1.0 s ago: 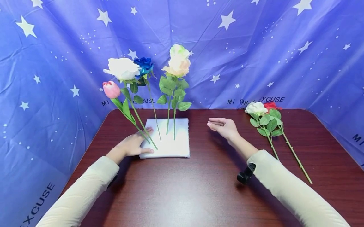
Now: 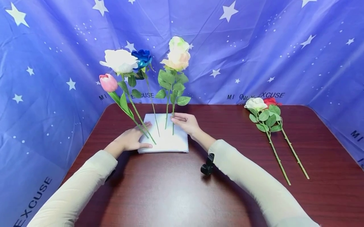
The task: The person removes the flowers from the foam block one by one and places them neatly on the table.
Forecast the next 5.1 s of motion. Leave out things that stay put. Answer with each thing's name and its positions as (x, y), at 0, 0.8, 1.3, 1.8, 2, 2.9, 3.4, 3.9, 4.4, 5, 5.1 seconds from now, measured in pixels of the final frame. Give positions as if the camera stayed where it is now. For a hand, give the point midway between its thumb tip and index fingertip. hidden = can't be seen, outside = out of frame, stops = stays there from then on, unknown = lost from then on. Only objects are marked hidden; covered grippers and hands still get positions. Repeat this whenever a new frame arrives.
peach rose: (175, 90) (175, 92) (179, 94) (187, 95) (189, 95) (196, 95) (198, 101) (211, 105) (221, 112) (226, 119) (227, 121)
right hand: (175, 117) (174, 120) (175, 121) (177, 117) (178, 115) (185, 112) (200, 117) (211, 123) (220, 126) (226, 137) (228, 137)

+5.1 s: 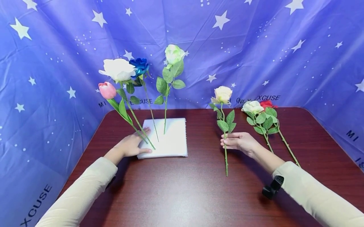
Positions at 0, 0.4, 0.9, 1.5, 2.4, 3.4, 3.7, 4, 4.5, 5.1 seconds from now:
peach rose: (225, 124) (235, 125) (242, 128) (246, 130) stops
right hand: (226, 140) (237, 140) (245, 142) (249, 141) (256, 141) (240, 113) (220, 109) (203, 108) (176, 110) (165, 115)

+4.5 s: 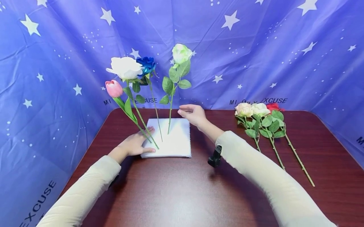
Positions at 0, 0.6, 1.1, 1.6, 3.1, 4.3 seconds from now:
pale green rose: (173, 88) (173, 88) (182, 92) (184, 94) (197, 96) (194, 93)
right hand: (181, 110) (169, 115) (174, 117) (174, 117) (184, 112) (183, 109)

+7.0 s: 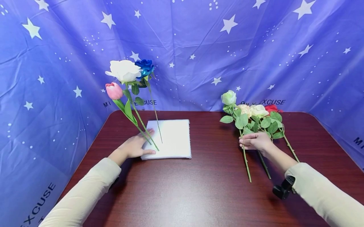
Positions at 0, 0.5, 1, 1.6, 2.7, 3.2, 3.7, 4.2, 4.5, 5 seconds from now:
blue rose: (152, 97) (152, 97) (152, 97) (152, 97) (152, 97) (152, 97) (152, 97) (152, 97) (152, 97) (170, 99)
right hand: (242, 141) (244, 145) (245, 143) (250, 141) (214, 122) (189, 120) (174, 123) (162, 124) (159, 123) (166, 125)

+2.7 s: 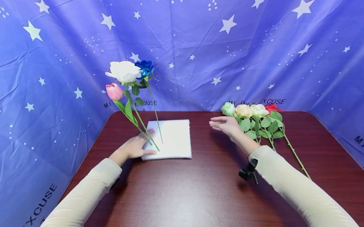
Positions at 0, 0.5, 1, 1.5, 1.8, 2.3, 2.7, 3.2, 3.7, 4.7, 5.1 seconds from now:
blue rose: (152, 98) (152, 98) (152, 98) (152, 98) (152, 97) (170, 99) (175, 100) (172, 98) (177, 98) (179, 98) (184, 99)
right hand: (214, 121) (189, 120) (174, 123) (162, 125) (160, 123) (166, 125) (168, 124) (168, 124) (170, 124) (172, 123) (174, 123)

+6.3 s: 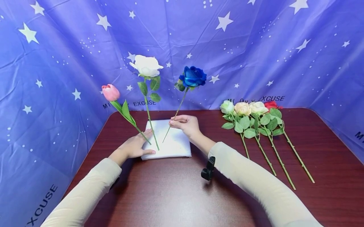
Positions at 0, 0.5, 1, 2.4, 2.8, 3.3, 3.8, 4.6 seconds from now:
blue rose: (183, 99) (184, 98) (193, 92) (215, 121) (223, 124) (229, 126) (227, 131) (227, 131)
right hand: (173, 121) (176, 119) (188, 113) (217, 133) (225, 135) (231, 137) (231, 141) (230, 137)

